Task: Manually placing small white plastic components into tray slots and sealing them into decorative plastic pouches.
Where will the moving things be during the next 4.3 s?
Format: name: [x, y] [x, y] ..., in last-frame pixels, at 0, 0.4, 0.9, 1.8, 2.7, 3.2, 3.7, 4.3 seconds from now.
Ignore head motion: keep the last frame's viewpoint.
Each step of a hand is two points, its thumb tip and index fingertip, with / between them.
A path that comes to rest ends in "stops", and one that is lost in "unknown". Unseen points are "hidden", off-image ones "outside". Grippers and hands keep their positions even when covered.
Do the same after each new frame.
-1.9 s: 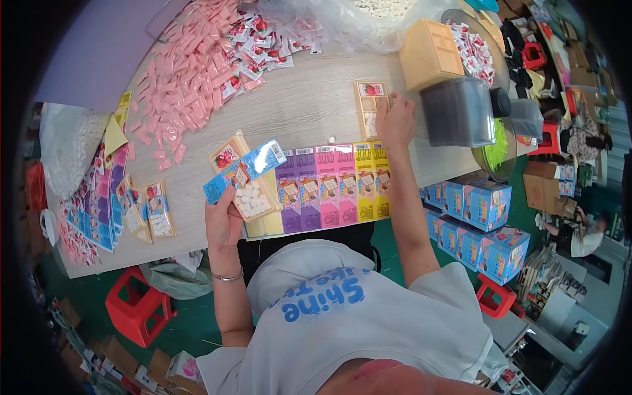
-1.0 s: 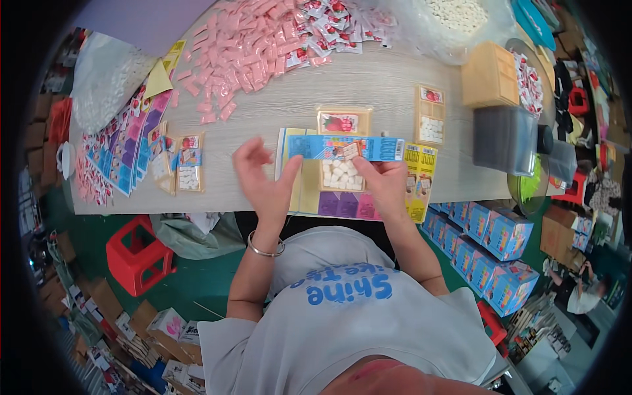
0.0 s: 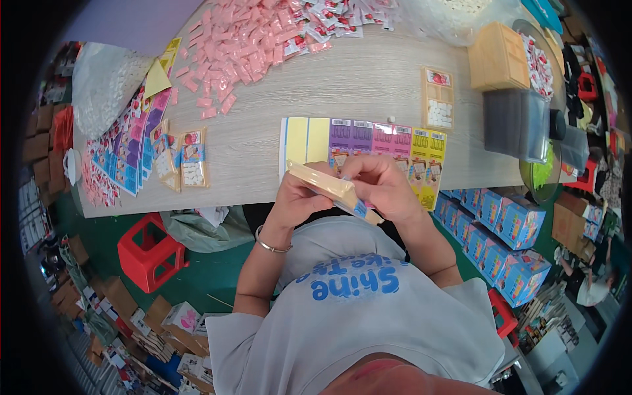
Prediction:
filled beige candy tray: [334, 192] [231, 173] [201, 96] [189, 87] [160, 131] [167, 125] stops
blue label strip: [357, 207] [239, 177] [196, 93] [182, 88] [158, 134] [168, 121] stops
filled beige candy tray: [437, 98] [437, 98] [437, 98] [437, 98] [437, 98] [437, 98] [437, 98] [359, 74]
sheet of colorful labels: [362, 153] [362, 153] [362, 153] [362, 153] [362, 153] [369, 165] [361, 175] [357, 178]
small white piece: [391, 119] [392, 118] [428, 125] [475, 137] hidden hidden hidden hidden
left hand: [331, 202]/[333, 187] [216, 172]/[218, 160] [279, 84]/[253, 60] [209, 94]/[191, 107] [149, 150]/[140, 157] [354, 167]/[345, 119] [320, 141]/[316, 128] [313, 139]/[313, 137]
right hand: [342, 193]/[343, 185] [392, 126]/[390, 120] [394, 118]/[396, 116] [485, 135]/[481, 126] [439, 125]/[458, 123] outside [366, 148]/[369, 132] [350, 92]/[382, 65]

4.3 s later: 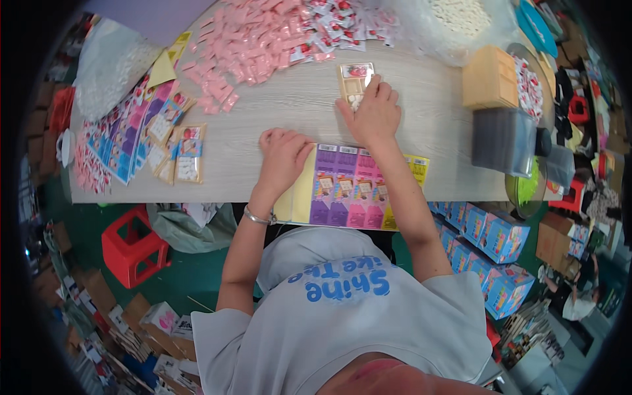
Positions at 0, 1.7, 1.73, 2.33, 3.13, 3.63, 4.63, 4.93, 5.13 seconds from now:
filled beige candy tray: [357, 87] [348, 95] [348, 95] [351, 94] [348, 115] [327, 136] [266, 181] [124, 167] [123, 160]
purple label strip: [323, 185] [348, 86] [347, 86] [355, 83] [349, 109] [344, 146] [270, 184] [121, 163] [122, 156]
left hand: [308, 145]/[309, 143] [334, 94]/[321, 84] [335, 93]/[319, 83] [342, 88]/[321, 78] [334, 117]/[309, 89] [320, 153]/[316, 134] [245, 182]/[253, 160] [126, 152]/[118, 142] [171, 132]/[148, 114]
right hand: [347, 103]/[379, 79] [365, 80]/[377, 70] [363, 81]/[377, 71] [360, 84]/[383, 70] [364, 120]/[359, 111] [350, 154]/[349, 147] [337, 173]/[342, 146] [497, 85]/[502, 86] [494, 79]/[501, 86]

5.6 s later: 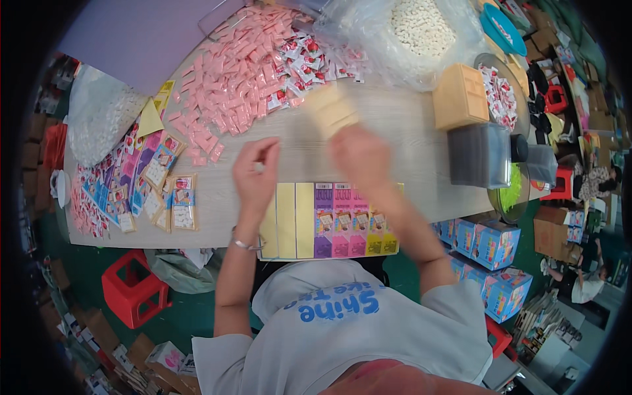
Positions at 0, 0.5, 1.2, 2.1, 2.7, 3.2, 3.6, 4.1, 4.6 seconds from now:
beige compartment tray: [334, 115] [294, 139] [279, 145] [276, 143] stops
beige compartment tray: hidden [473, 90] [315, 132] [317, 132] [309, 128] [313, 131] [308, 136] stops
beige compartment tray: hidden hidden hidden [366, 121] [352, 125] [351, 129] [344, 128] stops
beige compartment tray: hidden hidden hidden hidden [472, 89] [384, 133] [382, 131] stops
beige compartment tray: hidden hidden hidden hidden hidden hidden [471, 90] [471, 91] [407, 129]
left hand: [276, 150]/[275, 138] [307, 150]/[303, 122] [295, 150]/[284, 122] [310, 142]/[311, 118] [342, 141]/[343, 118] [338, 142]/[340, 120] [382, 145]/[384, 121] [373, 134]/[380, 116] [371, 134]/[376, 116]
right hand: [352, 131]/[355, 136] [467, 97]/[474, 102] [322, 142]/[329, 141] [373, 127]/[379, 131] [466, 100]/[473, 105] [378, 148]/[384, 152] [464, 92]/[472, 98] [467, 96]/[474, 102] [401, 142]/[406, 148]

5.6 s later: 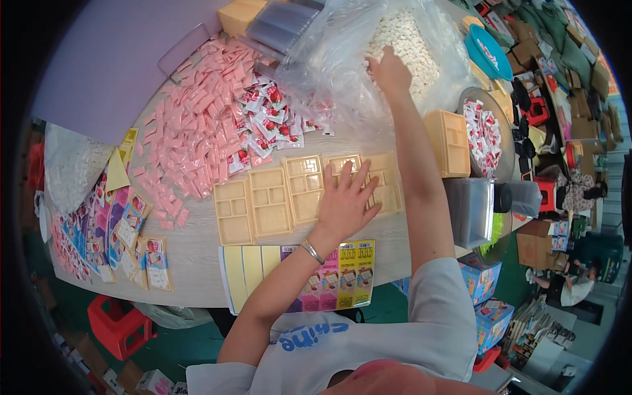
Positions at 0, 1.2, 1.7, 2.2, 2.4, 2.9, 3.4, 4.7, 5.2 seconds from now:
left hand: [381, 206]/[378, 179] [380, 215]/[378, 180] [379, 234]/[387, 209] [384, 233]/[390, 198] [374, 225]/[377, 188] [372, 234]/[377, 197] [376, 227]/[390, 199] [355, 214]/[373, 199] [372, 235]/[379, 216]
right hand: [371, 57]/[383, 55] [415, 175]/[409, 176] [403, 207]/[404, 200] [406, 211]/[412, 204] [404, 209]/[410, 203] [387, 212]/[389, 206] [378, 236]/[390, 222] [379, 213]/[383, 209] [387, 215]/[387, 210]

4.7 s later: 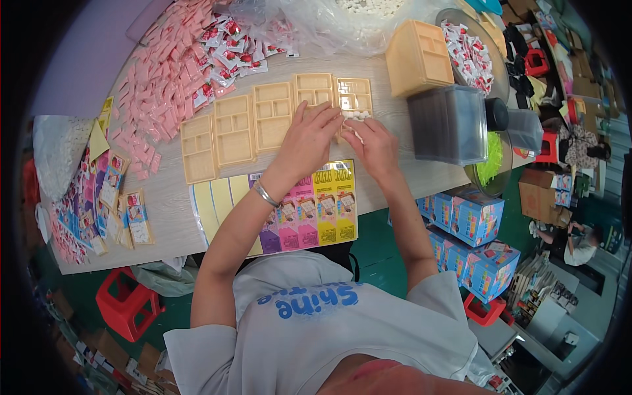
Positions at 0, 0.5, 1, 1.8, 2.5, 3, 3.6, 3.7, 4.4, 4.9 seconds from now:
handful of small white pieces: hidden hidden hidden hidden hidden hidden hidden hidden [379, 8] [329, 104]
left hand: [325, 135]/[342, 117] [346, 156]/[351, 136] [353, 158]/[352, 125] [335, 116]/[336, 101] [342, 121]/[341, 114] [349, 136]/[355, 120] [278, 144]/[256, 108] [258, 163]/[240, 133] [294, 135]/[294, 114] [312, 130]/[306, 101]
right hand: [351, 132]/[354, 127] [361, 134]/[359, 127] [368, 130]/[367, 124] [377, 106]/[371, 101] [406, 136]/[396, 151] [401, 138]/[390, 147] outside outside outside [349, 75]/[341, 76]

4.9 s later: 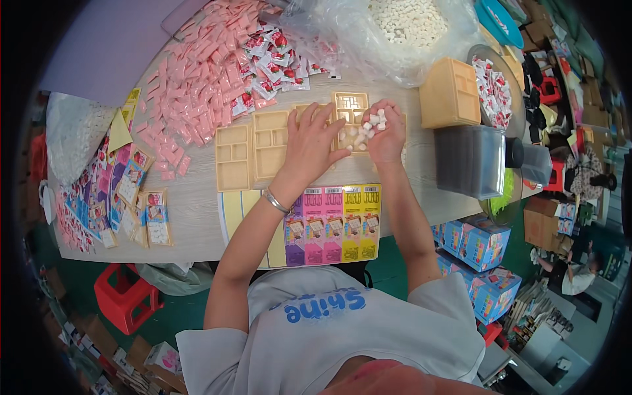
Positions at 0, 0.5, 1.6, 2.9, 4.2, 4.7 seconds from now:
handful of small white pieces: [365, 129] [359, 139] [357, 139] [361, 137] stops
left hand: [346, 152]/[342, 123] [348, 156]/[351, 133] [349, 159]/[347, 125] [351, 166]/[354, 122] [300, 163]/[297, 118] [312, 171]/[311, 133]
right hand: [386, 104]/[379, 104] [396, 102]/[383, 120] [364, 135]/[364, 123] [372, 138]/[374, 125] [382, 16]/[387, 11] [427, 21]/[421, 18]

